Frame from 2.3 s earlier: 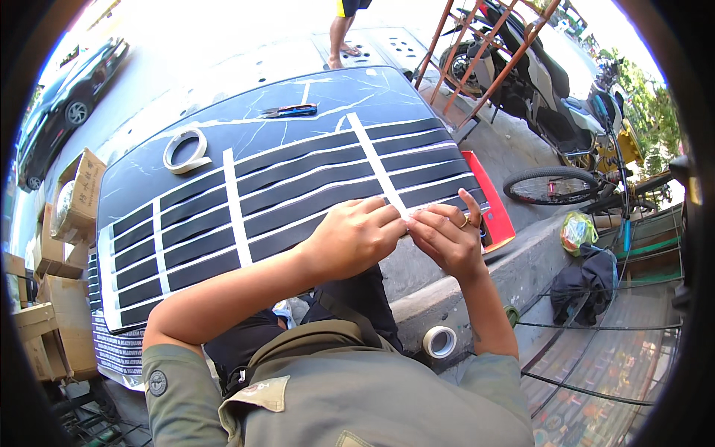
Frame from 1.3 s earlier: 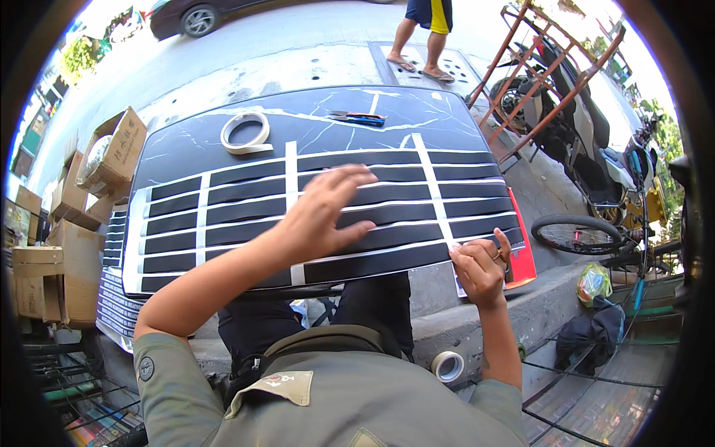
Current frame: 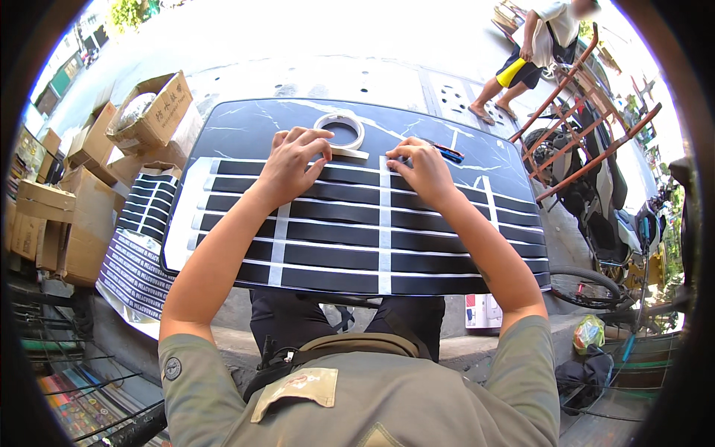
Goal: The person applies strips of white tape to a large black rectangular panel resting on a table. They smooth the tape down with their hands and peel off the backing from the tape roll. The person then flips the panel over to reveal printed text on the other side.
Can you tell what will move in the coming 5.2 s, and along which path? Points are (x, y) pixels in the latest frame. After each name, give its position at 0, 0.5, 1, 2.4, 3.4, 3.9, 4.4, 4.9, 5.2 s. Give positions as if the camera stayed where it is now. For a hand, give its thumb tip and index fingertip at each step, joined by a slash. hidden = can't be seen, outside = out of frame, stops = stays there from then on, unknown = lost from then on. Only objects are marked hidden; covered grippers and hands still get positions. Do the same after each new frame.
black striped sheet with white backing: (374, 227) (372, 226) (374, 229) (392, 229) (397, 228) (400, 229) (376, 229) (362, 228) (329, 228)
left hand: (322, 160)/(326, 155) (340, 166)/(351, 156) (374, 189)/(378, 176) (382, 173)/(367, 170) (481, 195)/(474, 185) (486, 195)/(477, 185) (485, 193)/(482, 173) (251, 209)/(218, 173) (192, 214)/(170, 184)
right hand: (389, 164)/(389, 159) (388, 159)/(392, 158) (387, 152)/(389, 153) (459, 151)/(453, 144) (495, 167)/(493, 162) (495, 189)/(493, 182) (495, 192)/(494, 191) (483, 188)/(481, 186) (463, 187)/(459, 171)

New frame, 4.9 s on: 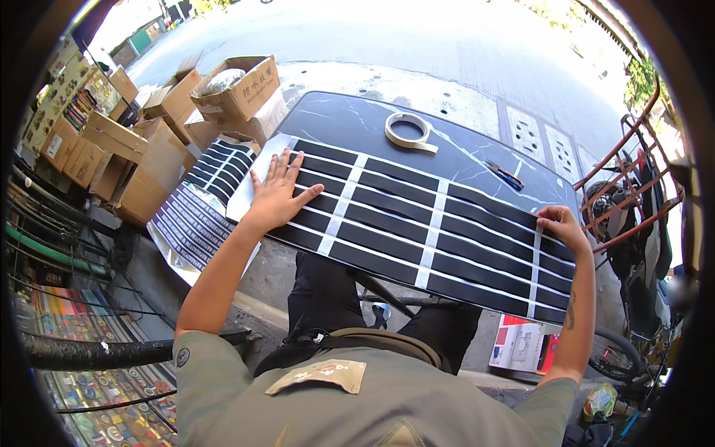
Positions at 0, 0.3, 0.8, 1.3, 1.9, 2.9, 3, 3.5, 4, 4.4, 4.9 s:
black striped sheet with white backing: (419, 231) (393, 223) (397, 219) (390, 222) (395, 231) (409, 233) (410, 232) (407, 232) (411, 232) stops
left hand: (323, 189)/(299, 151) (265, 181)/(251, 151) (365, 192)/(355, 150) (311, 184)/(309, 143) (350, 200)/(345, 153) (408, 230)/(415, 183) (421, 224)/(422, 176) (419, 220)/(419, 178) (422, 245)/(436, 197) (421, 266)/(444, 234) (418, 279)/(437, 245)
right hand: (536, 221)/(535, 219) (517, 213)/(516, 198) (478, 233)/(491, 200) (482, 252)/(507, 220) (507, 251)/(529, 220) (516, 254)/(524, 235) (521, 246)/(533, 227) (528, 247)/(534, 230) (520, 264)/(530, 239) (521, 281)/(531, 257) (525, 294)/(528, 276)

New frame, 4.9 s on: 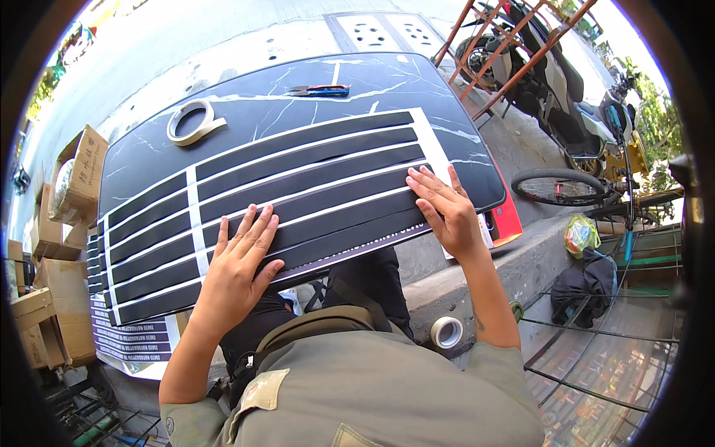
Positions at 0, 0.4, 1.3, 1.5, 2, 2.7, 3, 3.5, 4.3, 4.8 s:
black striped sheet with white backing: (268, 207) (270, 205) (259, 210) (259, 210) (249, 204) stops
roll of white masking tape: (191, 122) (191, 122) (191, 122) (191, 122) (191, 122) (164, 174) (228, 266) (292, 281) (371, 338) (380, 315)
left hand: (280, 265)/(276, 219) (290, 287)/(296, 248) (289, 279)/(288, 241) (293, 275)/(264, 218) (299, 269)/(273, 207) (192, 241)/(135, 207) (268, 304)/(255, 290) (304, 310)/(300, 305) (376, 373)/(402, 351) (385, 339)/(409, 326)
right hand: (417, 203)/(410, 180) (412, 242)/(414, 216) (416, 234)/(419, 201) (410, 233)/(416, 180) (363, 197)/(363, 149) (192, 178)/(190, 170) (269, 276)/(216, 220) (339, 258)/(331, 246) (319, 83)/(316, 82) (312, 112)/(315, 106)

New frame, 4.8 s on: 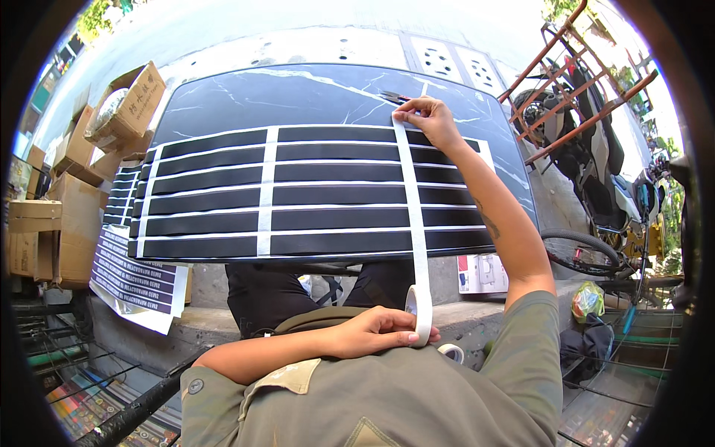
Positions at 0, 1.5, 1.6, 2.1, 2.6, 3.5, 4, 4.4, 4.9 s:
roll of white masking tape: (419, 315) (418, 330) (423, 329) (423, 330) (423, 337) (498, 310) stops
small blue and red snips: (400, 98) (460, 256) (453, 264) (441, 265) (449, 269) (550, 113) (482, 115) (478, 116) (479, 120)
left hand: (418, 339)/(438, 333) (419, 332)/(419, 280) (424, 332)/(423, 278) (424, 333)/(422, 277) (423, 348)/(428, 294) (477, 357)/(504, 323) (479, 349)/(510, 316) (481, 353)/(510, 318) (476, 350)/(504, 320)
right hand: (394, 119)/(396, 114) (461, 240)/(464, 263) (456, 252)/(465, 275) (440, 257)/(449, 274) (444, 269)/(451, 278) (528, 121)/(523, 113) (463, 126)/(464, 125) (461, 127)/(462, 126) (458, 128)/(463, 121)

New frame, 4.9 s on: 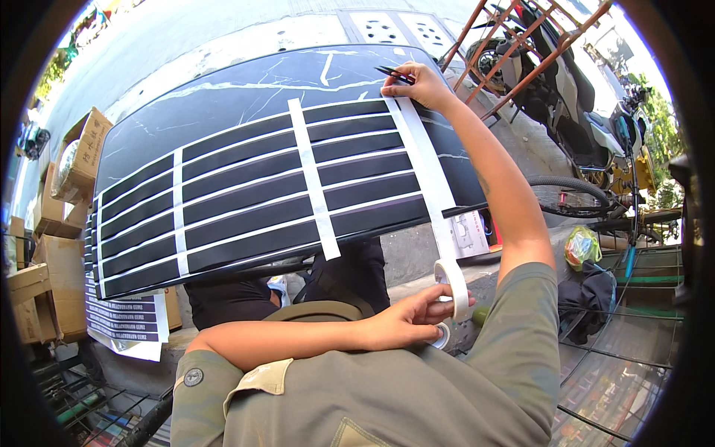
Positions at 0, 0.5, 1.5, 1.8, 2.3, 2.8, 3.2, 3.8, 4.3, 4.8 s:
roll of white masking tape: (450, 289) (444, 289) (437, 319) (216, 86) (213, 94) stops
small blue and red snips: (399, 76) (473, 159) (488, 169) (450, 109) (426, 105) stops
left hand: (436, 335)/(467, 295) (429, 337)/(460, 294) (419, 350)/(428, 334) (228, 114)/(234, 99) (270, 138)/(284, 121) (273, 144)/(282, 129) (278, 138)/(284, 126) (279, 129)/(290, 114) (279, 127)/(302, 115) (294, 141)/(307, 124)
right hand: (380, 91)/(388, 82) (460, 137)/(467, 164) (477, 159)/(475, 171) (445, 110)/(448, 103) (341, 128)/(326, 108) (331, 151)/(320, 118) (328, 153)/(321, 118) (328, 154)/(319, 119) (327, 153)/(319, 119) (336, 179)/(325, 133)

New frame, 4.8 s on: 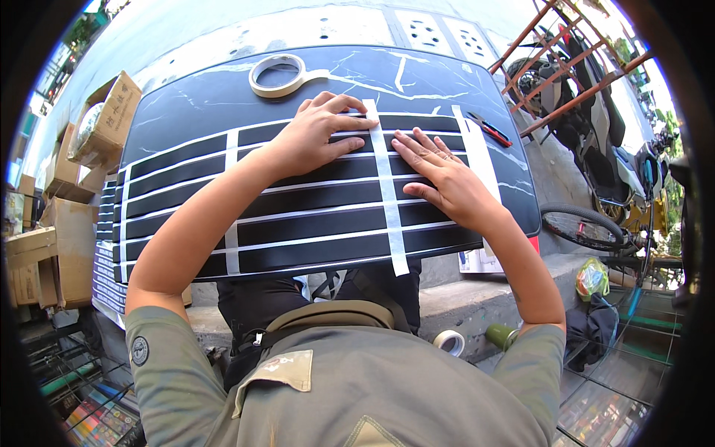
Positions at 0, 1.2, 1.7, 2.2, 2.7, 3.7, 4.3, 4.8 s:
left hand: (361, 142)/(375, 127) (366, 160)/(379, 143) (373, 181)/(383, 156) (373, 191)/(383, 157) (368, 193)/(388, 180) (371, 193)/(386, 175) (369, 198)/(392, 194) (370, 208)/(393, 197)

